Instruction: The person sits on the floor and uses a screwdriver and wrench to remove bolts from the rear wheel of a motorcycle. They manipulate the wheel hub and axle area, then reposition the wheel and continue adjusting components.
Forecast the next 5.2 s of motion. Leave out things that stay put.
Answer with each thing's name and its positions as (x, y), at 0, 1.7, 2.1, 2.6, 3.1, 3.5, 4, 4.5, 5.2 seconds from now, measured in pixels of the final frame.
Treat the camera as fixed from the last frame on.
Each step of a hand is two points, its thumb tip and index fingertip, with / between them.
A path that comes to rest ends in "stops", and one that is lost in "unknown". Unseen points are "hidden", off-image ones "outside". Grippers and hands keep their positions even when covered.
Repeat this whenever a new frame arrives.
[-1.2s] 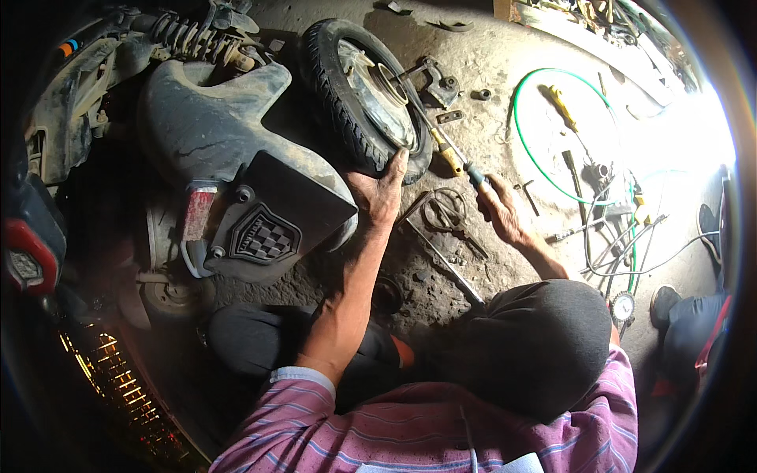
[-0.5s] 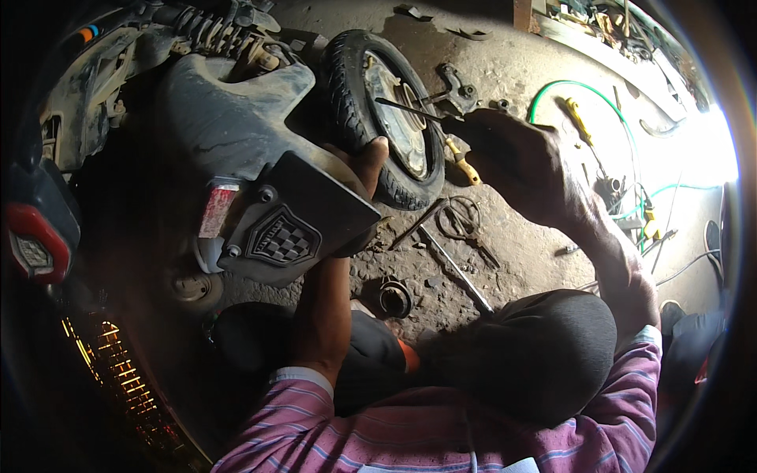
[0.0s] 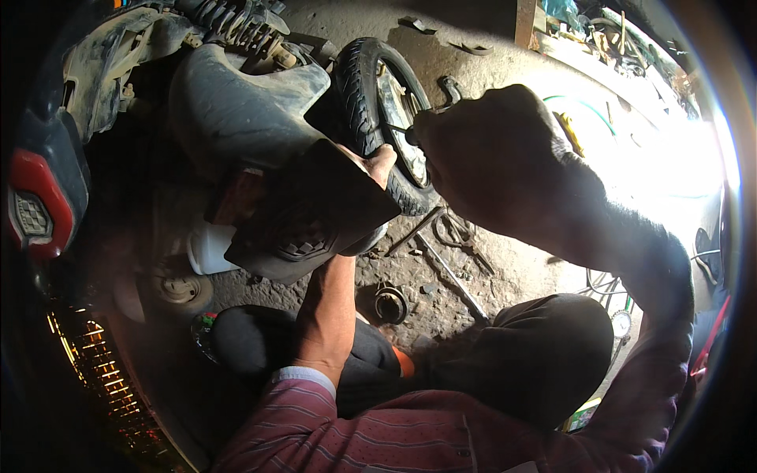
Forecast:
scooter wheel with black tire: (386, 122) (403, 118) (397, 122) (401, 123) (399, 129) (390, 130) (389, 117) (404, 127) (413, 126)
blue-handled screwdriver: (407, 134) (437, 147) (465, 123) (476, 191) (491, 177) (500, 188) (480, 175) (466, 166) (483, 180)
left hand: (390, 156)/(350, 169) (391, 152)/(373, 130) (391, 154)/(361, 154) (409, 184)/(369, 161) (394, 158)/(323, 143) (382, 164)/(364, 159) (386, 154)/(349, 141) (395, 168)/(343, 137) (410, 167)/(386, 144)
right hand: (446, 148)/(451, 135) (441, 178)/(441, 156) (483, 145)/(488, 133) (474, 223)/(480, 213) (484, 215)/(481, 185) (482, 207)/(469, 176) (417, 210)/(426, 196) (465, 194)/(450, 164) (491, 205)/(500, 200)

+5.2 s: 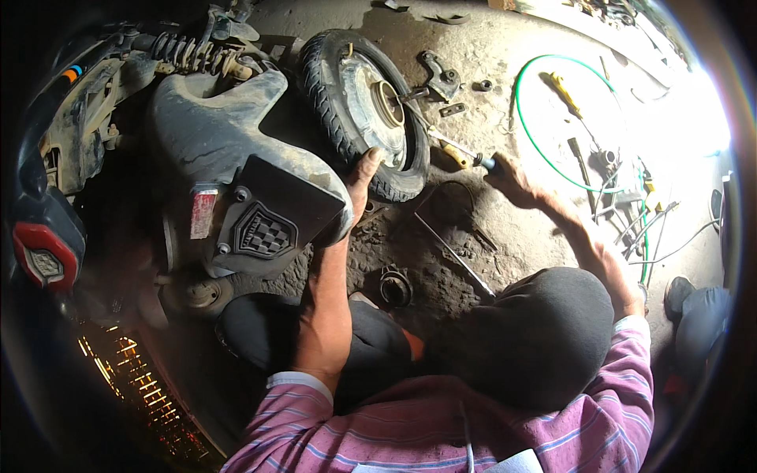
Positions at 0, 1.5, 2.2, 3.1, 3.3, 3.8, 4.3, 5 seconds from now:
blue-handled screwdriver: (468, 154) (465, 213) stops
yellow-handled flat screwdriver: (445, 145) (445, 145) (445, 145) (473, 168) (442, 189) (363, 245) (360, 196) (353, 171)
left hand: (378, 153)/(358, 132) (356, 158)/(355, 158) (352, 157)/(336, 141) (412, 210)/(409, 199) (435, 232)/(433, 205) (359, 269)/(371, 267) (351, 224)/(338, 216) (326, 192)/(316, 195)
right hand: (487, 178)/(496, 171) (421, 192)/(423, 147) (436, 169)/(429, 129) (463, 207)/(458, 203) (431, 229)/(420, 223) (403, 181)/(405, 112) (405, 170)/(405, 117) (406, 170)/(404, 119)

